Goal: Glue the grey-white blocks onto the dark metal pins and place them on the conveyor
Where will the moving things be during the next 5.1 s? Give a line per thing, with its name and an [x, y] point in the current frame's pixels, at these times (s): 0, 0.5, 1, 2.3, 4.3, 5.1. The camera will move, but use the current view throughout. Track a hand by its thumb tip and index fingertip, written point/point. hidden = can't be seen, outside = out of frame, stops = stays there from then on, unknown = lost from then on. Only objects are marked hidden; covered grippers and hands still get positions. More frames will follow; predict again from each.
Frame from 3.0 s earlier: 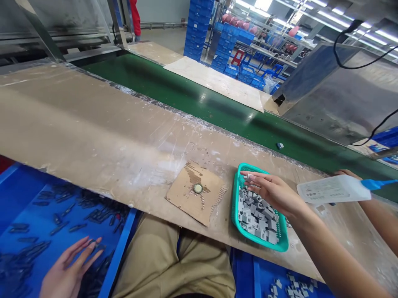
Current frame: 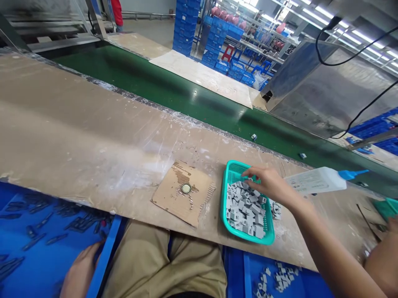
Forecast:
grey-white block: hidden [239, 179] [214, 181] [176, 227] [252, 139] [252, 139]
dark metal pin: hidden hidden [79, 244] [177, 235] [249, 140] [249, 140]
left hand: [101, 250]/[108, 244] [103, 237]/[100, 239] [93, 248]/[90, 235] [158, 241]/[166, 241] [109, 231]/[107, 230] [98, 241]/[94, 240]
right hand: [246, 179]/[241, 178] [241, 178]/[234, 178] [217, 184]/[211, 172] [186, 234]/[187, 216] [242, 185]/[236, 182] [240, 181]/[230, 177]

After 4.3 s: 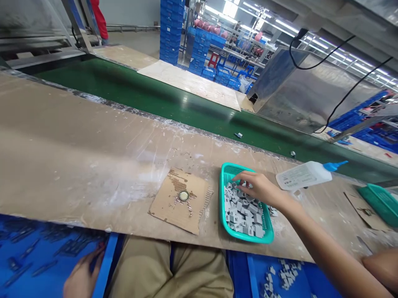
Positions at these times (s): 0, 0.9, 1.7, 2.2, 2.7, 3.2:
grey-white block: hidden [232, 182] [181, 203] [163, 207] [164, 207] [160, 210]
dark metal pin: hidden hidden [99, 276] [156, 255] [158, 252] [162, 248]
left hand: [105, 251]/[103, 251] [93, 264]/[89, 264] [110, 277]/[103, 268] [143, 264]/[146, 256] [144, 261]/[146, 254] [142, 257]/[148, 254]
right hand: [238, 187]/[232, 184] [236, 183]/[227, 180] [195, 197]/[187, 195] [184, 202]/[182, 202] stops

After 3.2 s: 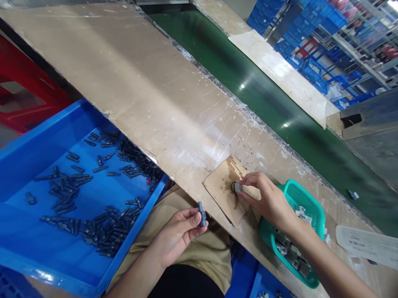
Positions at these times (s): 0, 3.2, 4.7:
grey-white block: [238, 188] outside outside
dark metal pin: [202, 214] outside outside
grey-white block: hidden [304, 199] [257, 208]
right hand: [243, 191]/[246, 188] [313, 202]/[296, 193] [264, 221]/[301, 221]

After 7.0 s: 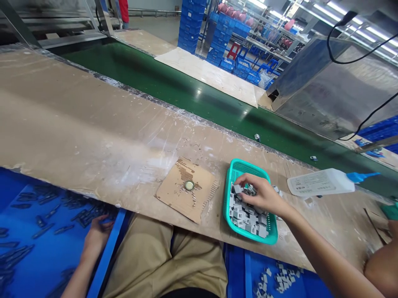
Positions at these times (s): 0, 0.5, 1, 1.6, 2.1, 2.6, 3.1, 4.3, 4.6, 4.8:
grey-white block: [237, 189] [234, 184] [199, 185] [183, 189] [201, 180] [249, 195] [260, 194] [268, 196] [266, 197] [263, 197]
small magenta part: hidden hidden [117, 233] [136, 230] [131, 229] [170, 228] [257, 222] hidden hidden hidden
right hand: [241, 192]/[235, 187] [237, 185]/[237, 182] [202, 190]/[194, 183] [189, 191]/[176, 184] [202, 186]/[200, 172] [250, 202]/[253, 187] [262, 200]/[263, 189] [271, 204]/[271, 190] [267, 203]/[269, 191] [264, 203]/[267, 191]

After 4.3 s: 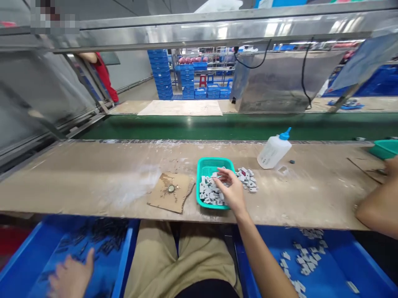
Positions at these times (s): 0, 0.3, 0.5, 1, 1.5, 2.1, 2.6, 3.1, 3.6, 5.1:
grey-white block: [215, 175] [211, 177] [209, 178] [203, 182] [115, 219] [119, 215] [122, 205] [119, 208] [118, 211] [208, 139]
dark metal pin: hidden hidden hidden [91, 271] [110, 227] [106, 219] [103, 215] [107, 216] [102, 215] [207, 141]
right hand: [215, 179]/[218, 170] [213, 179]/[219, 172] [213, 180]/[219, 172] [208, 184]/[216, 172] [149, 222]/[134, 210] [150, 221]/[134, 210] [152, 211]/[144, 197] [149, 216]/[140, 203] [147, 223]/[138, 207] [209, 132]/[212, 133]

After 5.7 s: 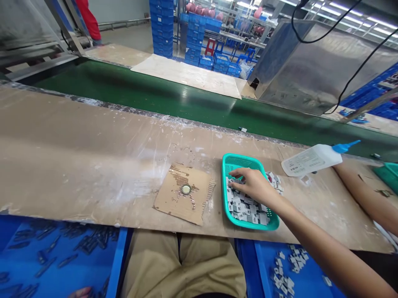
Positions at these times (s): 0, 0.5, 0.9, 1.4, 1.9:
grey-white block: [231, 181] [230, 177] [186, 191] [179, 195] [181, 234]
dark metal pin: hidden [88, 277] [137, 247] [151, 246] [171, 243]
right hand: [231, 183]/[228, 178] [230, 178]/[225, 173] [186, 194]/[188, 181] [180, 196]/[185, 185] [177, 235]/[190, 218]

